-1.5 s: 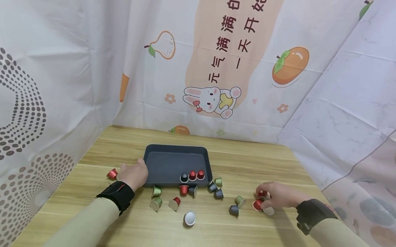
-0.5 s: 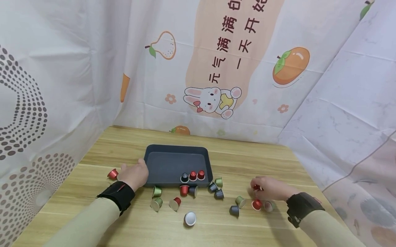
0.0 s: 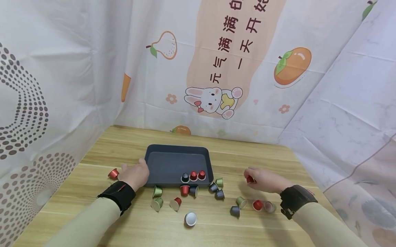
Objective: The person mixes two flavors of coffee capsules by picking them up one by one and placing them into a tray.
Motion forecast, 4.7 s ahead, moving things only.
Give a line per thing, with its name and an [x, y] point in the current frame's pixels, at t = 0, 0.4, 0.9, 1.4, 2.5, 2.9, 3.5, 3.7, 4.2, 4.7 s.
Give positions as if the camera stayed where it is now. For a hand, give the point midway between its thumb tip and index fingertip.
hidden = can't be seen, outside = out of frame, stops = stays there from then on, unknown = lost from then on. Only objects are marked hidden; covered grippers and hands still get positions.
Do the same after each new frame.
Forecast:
red coffee capsule: [250, 180] [239, 175] [225, 169] [213, 166] [202, 163] [201, 164] [201, 167] stops
right hand: [253, 184] [240, 179] [227, 177] [215, 174] [202, 169] [202, 170] [203, 171] stops

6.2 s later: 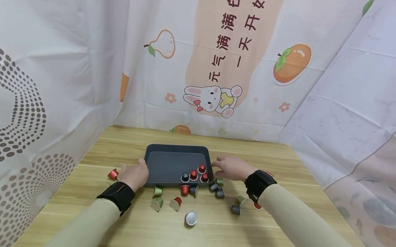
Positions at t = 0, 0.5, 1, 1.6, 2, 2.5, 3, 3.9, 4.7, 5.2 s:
red coffee capsule: [257, 205] [257, 205] [257, 205] [257, 205] [257, 205] [257, 205] [257, 204] [254, 193] [241, 179] [231, 173]
right hand: [218, 172] [228, 177] [236, 182] [248, 189] [252, 196] [255, 203] [257, 206] [257, 199] [245, 181] [233, 177]

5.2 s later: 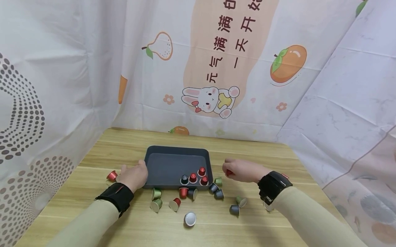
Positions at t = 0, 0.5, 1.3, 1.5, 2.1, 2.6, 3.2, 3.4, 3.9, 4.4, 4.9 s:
red coffee capsule: [230, 173] [216, 169] [200, 168] [198, 168] [194, 170] stops
right hand: [232, 177] [217, 173] [202, 172] [199, 172] [195, 172] [197, 171] [196, 173] [195, 172] [198, 172] [206, 173] [216, 175]

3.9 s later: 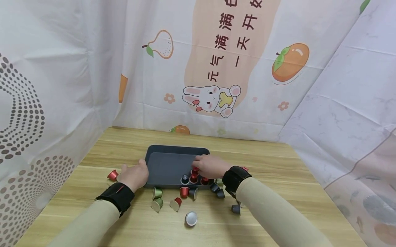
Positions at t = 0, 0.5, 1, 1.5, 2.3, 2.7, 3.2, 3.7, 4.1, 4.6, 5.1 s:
green coffee capsule: [270, 206] [270, 206] [270, 206] [270, 206] [270, 206] [270, 206] [270, 206] [269, 204] [267, 202] [263, 200] [257, 192]
right hand: [199, 171] [207, 172] [216, 175] [229, 179] [245, 189] [253, 196] [262, 207] [269, 208] [270, 206] [269, 204] [260, 196]

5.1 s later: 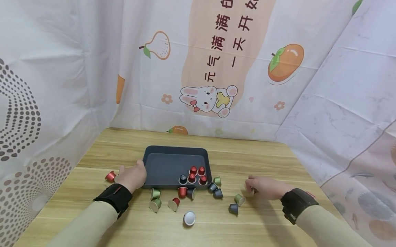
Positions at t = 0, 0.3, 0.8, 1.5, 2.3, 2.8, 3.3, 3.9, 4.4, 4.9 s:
green coffee capsule: [254, 191] [250, 187] [247, 184] [235, 177] [222, 167] [213, 163] [205, 162] [196, 163] [190, 166] [187, 168]
right hand: [257, 195] [251, 191] [251, 186] [240, 182] [224, 172] [215, 167] [207, 166] [198, 165] [192, 167] [188, 168]

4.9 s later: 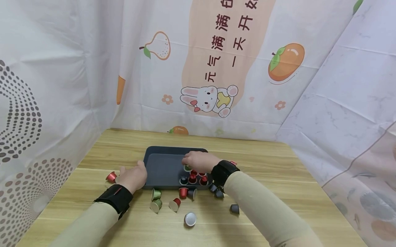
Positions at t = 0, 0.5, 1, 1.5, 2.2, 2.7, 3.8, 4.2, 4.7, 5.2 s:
right hand: [189, 168] [189, 170] [189, 170] [192, 172] [203, 176] [212, 179] [232, 185] [238, 190] [239, 194] [240, 199]

